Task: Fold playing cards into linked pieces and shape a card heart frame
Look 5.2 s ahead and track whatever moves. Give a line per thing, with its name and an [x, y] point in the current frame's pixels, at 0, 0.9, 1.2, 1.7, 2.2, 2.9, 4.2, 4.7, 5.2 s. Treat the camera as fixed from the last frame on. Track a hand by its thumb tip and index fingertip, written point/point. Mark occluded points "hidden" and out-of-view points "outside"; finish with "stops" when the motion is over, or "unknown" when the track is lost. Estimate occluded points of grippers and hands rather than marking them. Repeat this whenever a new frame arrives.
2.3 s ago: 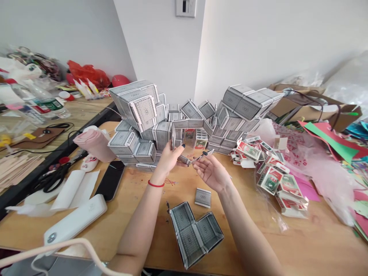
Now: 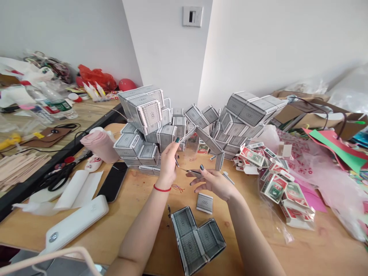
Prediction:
long strip of linked grey playing cards: [197, 130] [192, 128] [191, 127] [191, 127] [200, 154] [202, 153] [209, 156] [218, 161] [223, 154]
left hand: [178, 143]/[182, 145] [173, 142]/[178, 146] [173, 142]/[176, 147] [170, 143]/[175, 145] [162, 145]/[172, 149] [168, 146]/[173, 157] [181, 148]/[182, 155] [191, 152]/[192, 162] unknown
right hand: [200, 170]/[191, 174] [188, 178]/[188, 191] [187, 177]/[186, 188] [186, 178]/[185, 188] [183, 191]/[185, 193] [184, 188]/[186, 191] [199, 180]/[189, 176] [201, 180]/[198, 179] [199, 180]/[205, 171]

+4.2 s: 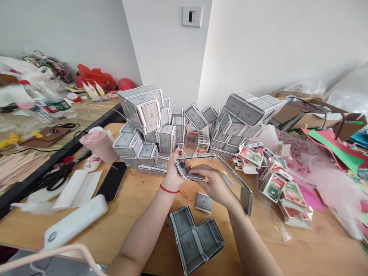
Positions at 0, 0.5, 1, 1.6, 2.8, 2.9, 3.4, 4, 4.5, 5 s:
long strip of linked grey playing cards: [208, 156] [216, 160] [222, 154] [200, 155] [218, 152] [219, 153] [211, 150] [198, 151] [203, 144] [203, 151]
left hand: [180, 147]/[181, 155] [190, 152]/[191, 162] unknown
right hand: [197, 179]/[188, 175] [200, 179]/[197, 178] [198, 179]/[204, 170] [193, 195]/[193, 191] [234, 152]/[226, 151] [233, 152]/[225, 151] [226, 154]/[220, 149] [227, 197]/[223, 147] [216, 171]/[215, 155] [222, 164]/[217, 150]

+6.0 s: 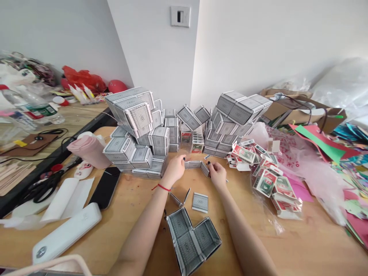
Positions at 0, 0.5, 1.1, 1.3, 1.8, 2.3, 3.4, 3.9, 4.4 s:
left hand: [182, 160]/[187, 157] [188, 148]/[190, 139] [190, 146]/[192, 138] [189, 146]/[191, 135] [189, 145]/[191, 135] [188, 142]/[191, 135] stops
right hand: [210, 162]/[208, 166] [208, 165]/[206, 168] [207, 166]/[205, 168] [207, 166]/[205, 168] [206, 166]/[204, 168] [206, 166]/[204, 169] [194, 140]/[194, 141] [196, 146]/[196, 146] [196, 148]/[194, 147]

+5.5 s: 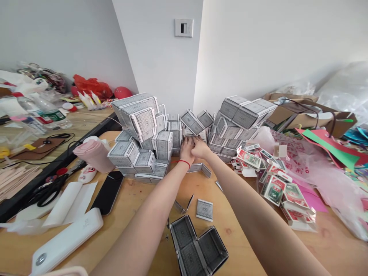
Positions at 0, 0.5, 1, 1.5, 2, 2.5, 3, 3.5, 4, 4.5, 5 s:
red and green playing card box: hidden hidden hidden hidden [188, 141] [188, 142] [189, 150] [201, 174] [202, 176] [200, 183] [199, 180]
left hand: [194, 146]/[195, 138] [195, 148]/[196, 139] [194, 147]/[195, 140] [195, 151]/[195, 143] [193, 148]/[193, 141] [193, 152]/[192, 154] [188, 155]/[188, 154] [191, 176]/[193, 160] [188, 180]/[192, 172] [188, 183]/[195, 178] [190, 183]/[194, 180]
right hand: [193, 150]/[190, 139] [193, 147]/[190, 138] [192, 145]/[191, 137] [194, 151]/[191, 139] [194, 151]/[190, 140] [193, 151]/[188, 140] [199, 153]/[195, 142] [208, 175]/[205, 176] [209, 180]/[207, 173] [206, 183]/[199, 178] [206, 181]/[199, 178]

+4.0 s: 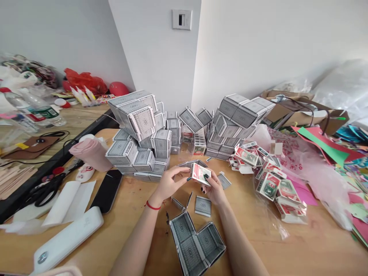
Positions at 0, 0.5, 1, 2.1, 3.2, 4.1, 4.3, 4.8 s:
red and green playing card box: [201, 174] [198, 181] [198, 178] stops
left hand: [187, 179]/[191, 170] [187, 181]/[194, 176] [189, 181]/[193, 178] [193, 184]/[196, 185] [191, 183]/[194, 187] [194, 182]/[196, 182] stops
right hand: [207, 178]/[205, 170] [205, 181]/[197, 175] [204, 179]/[198, 175] [205, 176]/[205, 171] [203, 175]/[207, 174] [207, 174]/[204, 177] stops

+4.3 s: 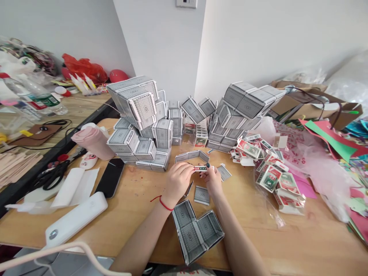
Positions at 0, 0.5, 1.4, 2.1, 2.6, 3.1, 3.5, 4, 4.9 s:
right hand: [207, 165]/[204, 168] [208, 165]/[204, 169] [208, 166]/[207, 167] [207, 169]/[207, 169] [207, 169]/[208, 170] [207, 170]/[211, 171] [208, 170]/[211, 171] [205, 169]/[210, 171] [203, 168]/[208, 171]

